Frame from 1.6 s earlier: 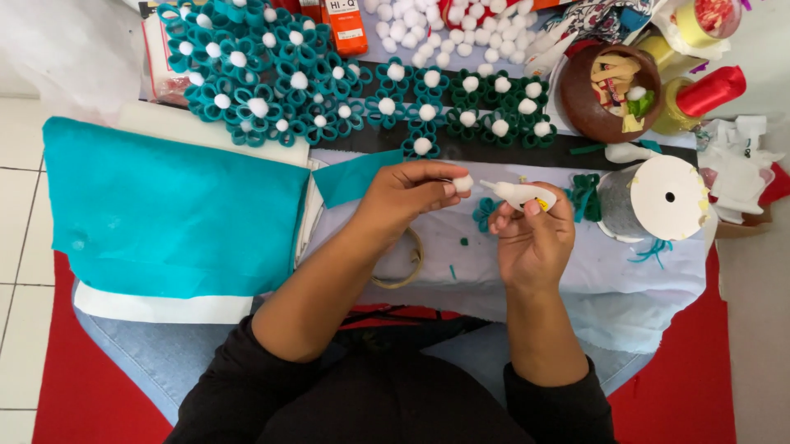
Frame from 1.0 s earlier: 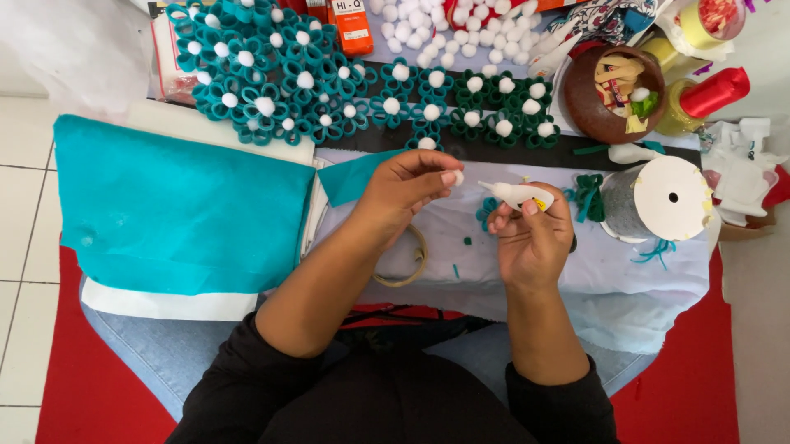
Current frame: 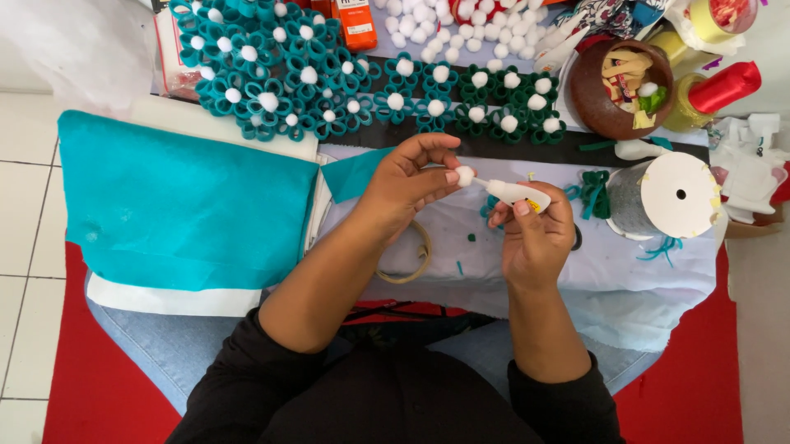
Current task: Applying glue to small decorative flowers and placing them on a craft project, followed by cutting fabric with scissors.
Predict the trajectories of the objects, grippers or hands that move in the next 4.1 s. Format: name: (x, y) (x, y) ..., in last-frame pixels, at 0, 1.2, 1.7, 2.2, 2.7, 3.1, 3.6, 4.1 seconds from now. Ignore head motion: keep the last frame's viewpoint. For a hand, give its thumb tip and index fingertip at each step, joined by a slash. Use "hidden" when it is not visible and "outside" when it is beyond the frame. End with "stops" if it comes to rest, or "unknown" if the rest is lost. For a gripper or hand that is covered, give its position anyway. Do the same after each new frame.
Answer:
right hand: (524, 202)/(526, 184) (519, 204)/(525, 195) (518, 202)/(523, 195) (518, 201)/(522, 196) (515, 203)/(519, 197) (508, 206)/(512, 199) (515, 205)/(518, 200) (519, 202)/(524, 198)

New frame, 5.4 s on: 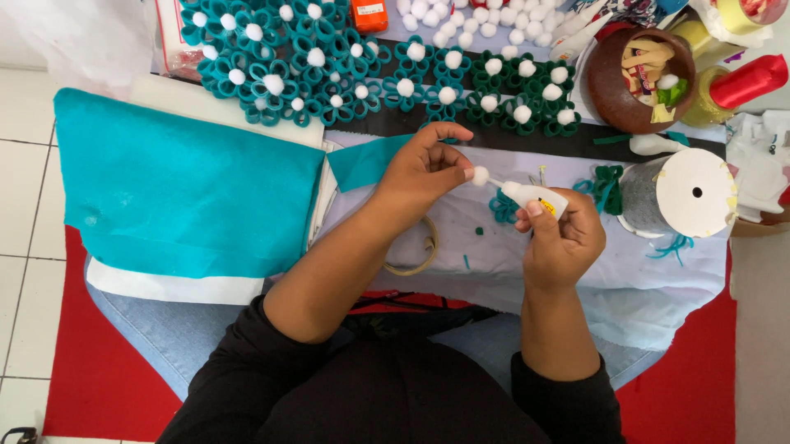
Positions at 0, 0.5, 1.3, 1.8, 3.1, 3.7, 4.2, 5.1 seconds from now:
white pom-pom: (479, 176) (481, 183) (484, 191) (483, 189) (510, 192) (517, 204) (583, 276) (582, 274)
white glue bottle with yellow label: (536, 200) (534, 201) (541, 198) (539, 200) (599, 166) (618, 169) (634, 169) (672, 170)
left hand: (472, 172)/(471, 137) (474, 180)/(478, 141) (473, 185)/(481, 147) (471, 185)/(479, 147) (503, 194)/(531, 161) (513, 199)/(545, 183) (518, 175)/(533, 168) (569, 265)/(567, 261)
right hand: (537, 197)/(541, 196) (532, 199)/(536, 199) (541, 192)/(546, 197) (537, 195)/(542, 200) (605, 174)/(610, 170) (627, 176)/(631, 173) (639, 176)/(648, 175) (674, 182)/(693, 180)

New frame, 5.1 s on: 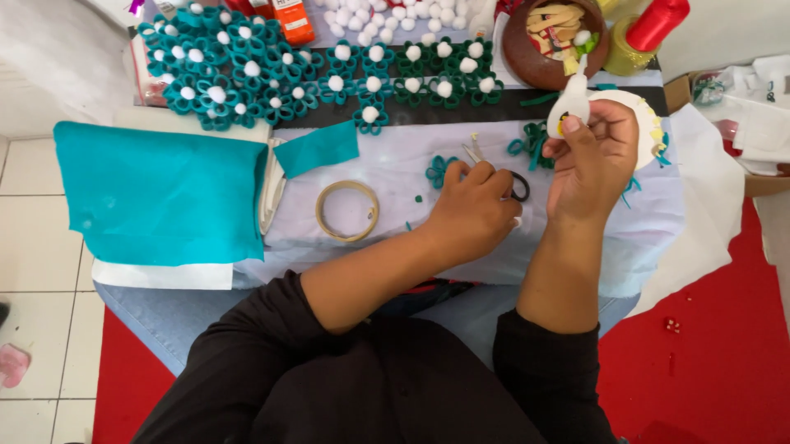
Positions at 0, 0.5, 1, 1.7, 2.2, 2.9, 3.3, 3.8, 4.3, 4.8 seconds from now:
white pom-pom: (517, 221) (484, 190) (449, 158) (449, 171) stops
white glue bottle with yellow label: (570, 106) (570, 108) (560, 106) (553, 110) (548, 111) (546, 112) (546, 111) (545, 109) (538, 109) (527, 115)
left hand: (508, 216)/(504, 212) (509, 206)/(504, 214) (437, 156)/(437, 157) (439, 163)/(441, 157) (441, 172)/(441, 166) (439, 165)/(438, 165) (437, 166)/(436, 165) (427, 165)/(443, 164) (432, 169)/(442, 169) (436, 163)/(440, 159)
right hand: (574, 116)/(592, 111) (574, 117)/(591, 110) (565, 115)/(580, 108) (557, 116)/(572, 111) (552, 117)/(567, 111) (551, 117)/(565, 111) (550, 117)/(564, 110) (541, 121)/(568, 106) (533, 121)/(557, 105) (515, 127)/(529, 114)

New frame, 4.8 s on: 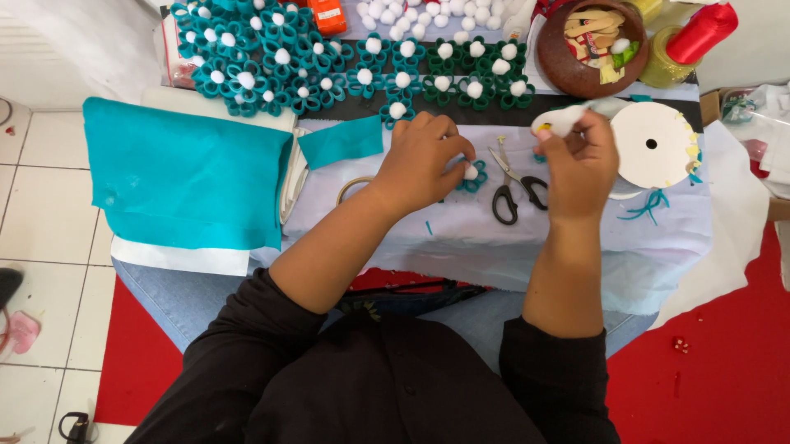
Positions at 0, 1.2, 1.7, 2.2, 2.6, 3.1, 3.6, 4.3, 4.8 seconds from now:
white pom-pom: (470, 171) (468, 169) (466, 171) (467, 172) (468, 169) (468, 172) (465, 171) (456, 151) (426, 127)
white glue bottle with yellow label: (559, 121) (528, 124) stops
teal felt loop flower: (472, 176) (472, 176) (472, 176) (472, 176) (472, 176) (465, 173) (464, 172) (460, 150) (436, 126)
left hand: (462, 163)/(467, 160) (454, 157)/(447, 160) (452, 151)/(444, 157) (438, 127)/(437, 130) (438, 134)/(442, 130) (446, 149)/(447, 147) (437, 140)/(448, 138) (412, 92)/(420, 75) (292, 107)/(300, 89)
right hand: (546, 133)/(562, 120) (494, 157)/(496, 150) (472, 169)/(469, 168) (474, 171)/(467, 168) (483, 162)/(480, 156) (473, 175)/(474, 167) (475, 172)/(476, 170) (466, 154)/(466, 153) (444, 130)/(445, 128)

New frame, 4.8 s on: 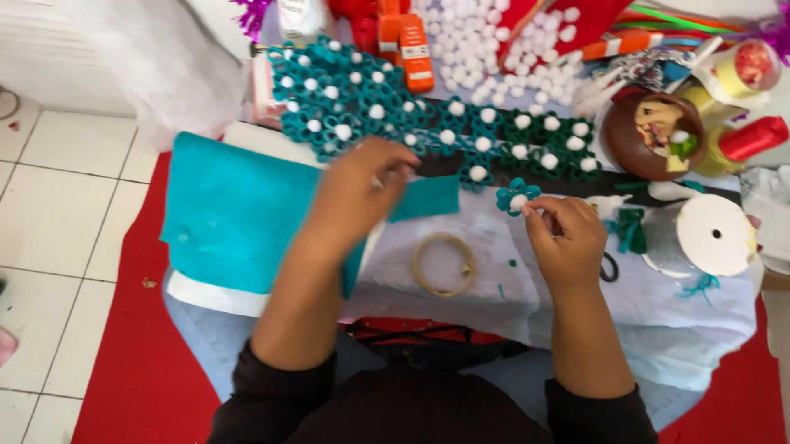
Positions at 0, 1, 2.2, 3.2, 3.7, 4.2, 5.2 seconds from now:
white pom-pom: (518, 202) (447, 165) (480, 170) stops
teal felt loop flower: (517, 197) (443, 164) (474, 170) (488, 172) stops
small teal felt strip: (421, 197) (320, 112) (338, 119) (427, 165) (465, 185) (463, 179) (483, 209)
left hand: (401, 173)/(414, 159) (313, 125)/(327, 109) (330, 128)/(344, 114) (419, 159)/(437, 141) (456, 179)/(476, 158) (445, 174)/(474, 161) (467, 204)/(495, 188)
right hand: (527, 204)/(529, 203) (454, 168)/(453, 166) (479, 176)/(473, 168) (559, 245)/(545, 237) (513, 262)/(524, 259) (512, 257)/(520, 262) (517, 268)/(525, 262)

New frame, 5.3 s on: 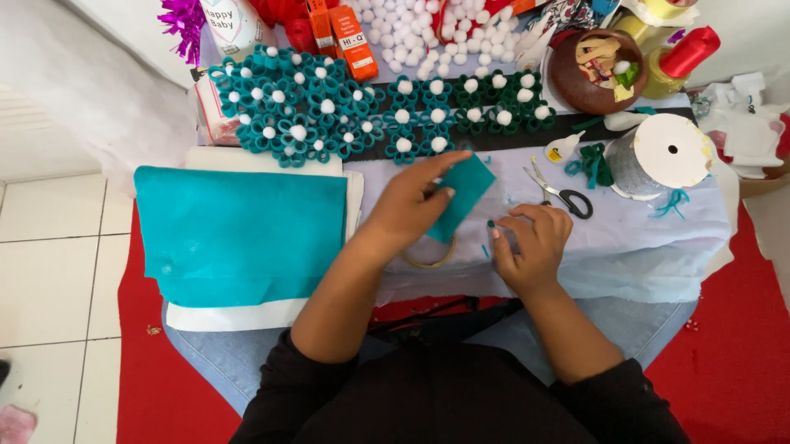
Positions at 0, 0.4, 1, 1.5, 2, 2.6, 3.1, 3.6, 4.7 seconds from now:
small teal felt strip: (460, 196) (490, 216) (504, 226) (481, 184) (474, 178) (476, 177) (483, 182) (483, 181) (491, 188)
black-handled scissors: (553, 194) (553, 194) (553, 194) (558, 200) (553, 218) (511, 223) (510, 223) (510, 222) (514, 219)
left hand: (449, 193)/(469, 154) (494, 210)/(498, 179) (504, 219)/(503, 190) (450, 188)/(482, 183) (469, 185)/(475, 164) (486, 188)/(484, 156) (493, 195)/(487, 160) (494, 196)/(489, 160) (499, 201)/(498, 167)
right hand: (495, 228)/(500, 225) (502, 205)/(506, 195) (532, 210)/(530, 208) (560, 218)/(571, 195) (554, 231)/(560, 210) (495, 238)/(501, 216) (495, 236)/(501, 215) (495, 235)/(503, 215) (498, 227)/(511, 210)

